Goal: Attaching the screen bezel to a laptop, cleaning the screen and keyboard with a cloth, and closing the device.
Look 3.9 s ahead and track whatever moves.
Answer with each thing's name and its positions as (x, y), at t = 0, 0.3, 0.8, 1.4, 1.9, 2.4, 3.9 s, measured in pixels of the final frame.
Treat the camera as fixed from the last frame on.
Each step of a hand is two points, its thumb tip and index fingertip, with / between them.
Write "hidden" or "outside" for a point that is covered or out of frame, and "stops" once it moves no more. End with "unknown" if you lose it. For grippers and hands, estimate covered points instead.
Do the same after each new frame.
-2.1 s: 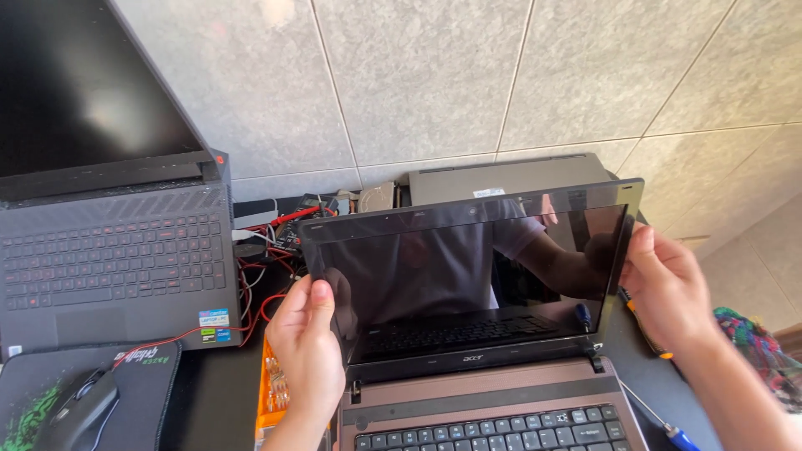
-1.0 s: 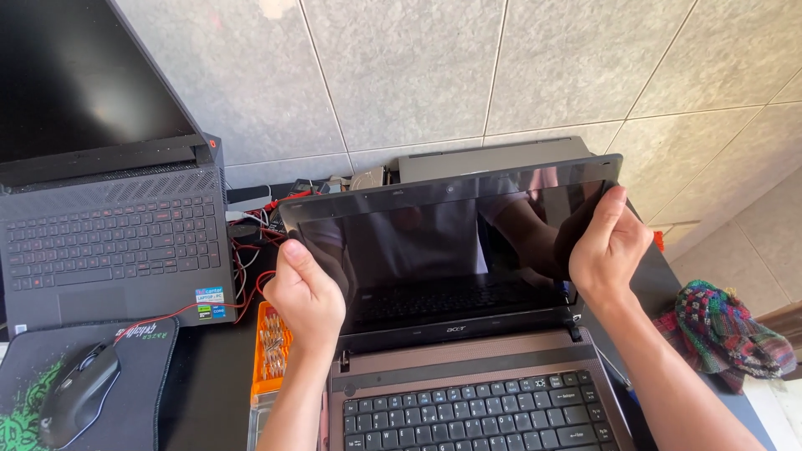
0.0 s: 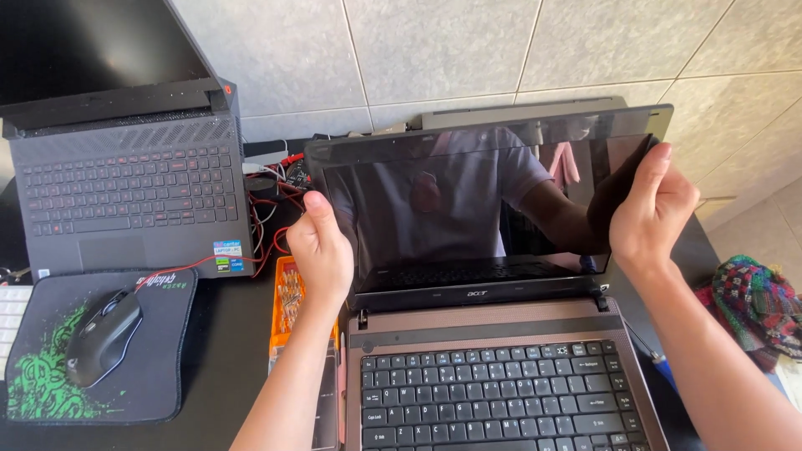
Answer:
left hand: (314, 203)/(319, 249) (317, 209)/(314, 249) (430, 407)/(412, 366) (437, 413)/(419, 369) (428, 409)/(422, 369) (449, 414)/(420, 367) (424, 414)/(416, 377)
right hand: (667, 152)/(656, 209) (662, 159)/(660, 214) (489, 390)/(485, 343) (441, 430)/(436, 369) (439, 432)/(443, 372) (446, 427)/(447, 377) (453, 435)/(447, 386)

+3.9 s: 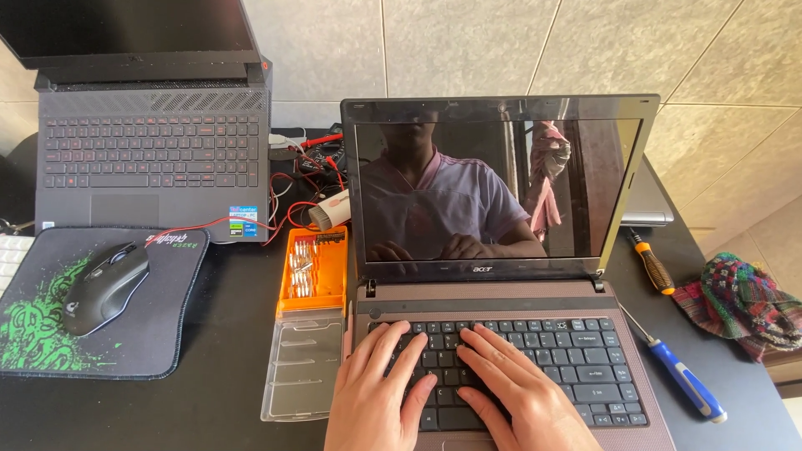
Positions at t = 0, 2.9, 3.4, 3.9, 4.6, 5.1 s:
small clear spray bottle: hidden hidden hidden (307, 107) (380, 361) (425, 403)
left hand: (432, 374)/(425, 340) (365, 143)/(363, 149) (379, 142)/(365, 147) (297, 80)/(302, 86) (378, 359)/(385, 341) (425, 385)/(418, 347)

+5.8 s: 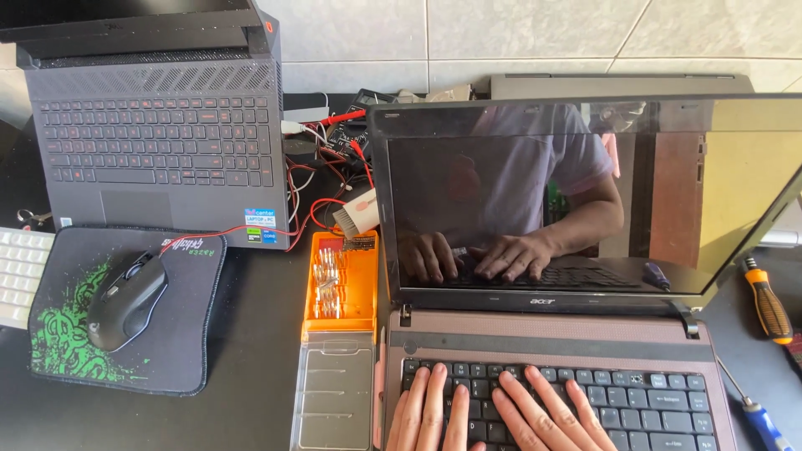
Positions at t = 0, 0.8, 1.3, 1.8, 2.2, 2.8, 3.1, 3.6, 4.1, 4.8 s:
small clear spray bottle: hidden hidden hidden (445, 428) (438, 422) (397, 429) (411, 410) outside hidden hidden
left hand: (484, 444)/(463, 388) (441, 404)/(439, 394) (426, 405)/(427, 395) (437, 406)/(425, 376) (435, 409)/(426, 371) (417, 419)/(415, 373) (419, 425)/(437, 383) outside/(503, 435) (559, 448)/(586, 423) (485, 374)/(489, 350)
right hand: (497, 446)/(495, 390) (509, 417)/(500, 382) (510, 418)/(501, 386) (500, 420)/(493, 376) outside/(498, 391) outside/(433, 434) outside/(426, 436) outside/(424, 439) outside/(433, 441) outside/(429, 441)

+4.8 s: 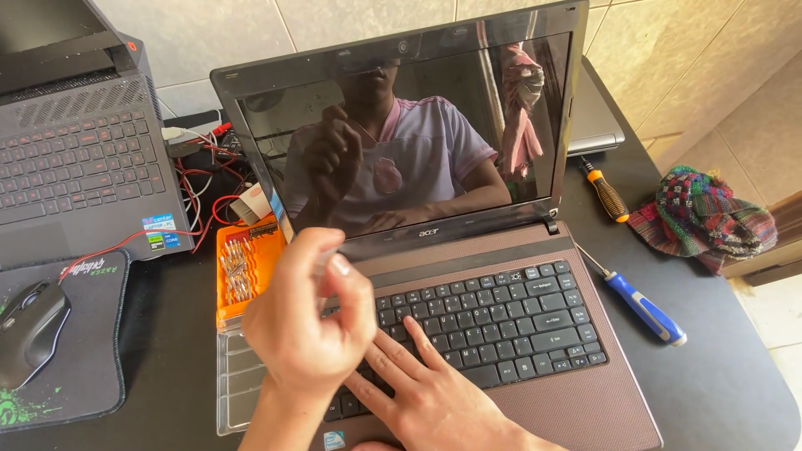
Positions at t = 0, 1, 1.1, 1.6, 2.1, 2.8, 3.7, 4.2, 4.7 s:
small clear spray bottle: hidden (90, 444) outside outside hidden hidden (94, 425) (97, 437) (210, 379)
left hand: (332, 256)/(331, 235) (88, 423)/(80, 399) (103, 436)/(95, 411) outside/(218, 447) outside/(272, 438) (249, 415)/(249, 392) (87, 418)/(82, 398) (99, 443)/(93, 416) (206, 393)/(219, 350)
right hand: (352, 449)/(338, 365) outside/(340, 363) outside/(344, 372) outside outside outside unknown

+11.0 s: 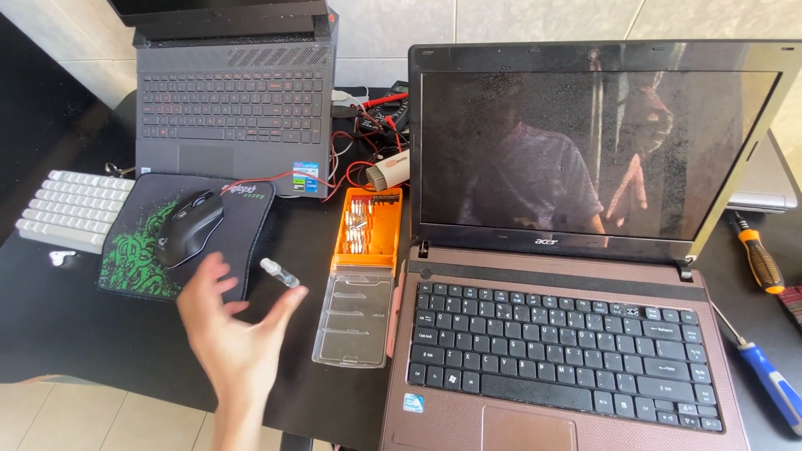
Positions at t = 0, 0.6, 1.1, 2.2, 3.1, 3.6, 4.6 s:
multicolored knitted cloth: (791, 308) (791, 308) (791, 308) (526, 377) (504, 295) (441, 299) (403, 402)
left hand: (301, 292)/(218, 255) (423, 314)/(427, 291) (418, 311)/(429, 282) (423, 316)/(424, 283) (413, 314)/(426, 286) (392, 316)/(422, 283) (408, 317)/(426, 282)

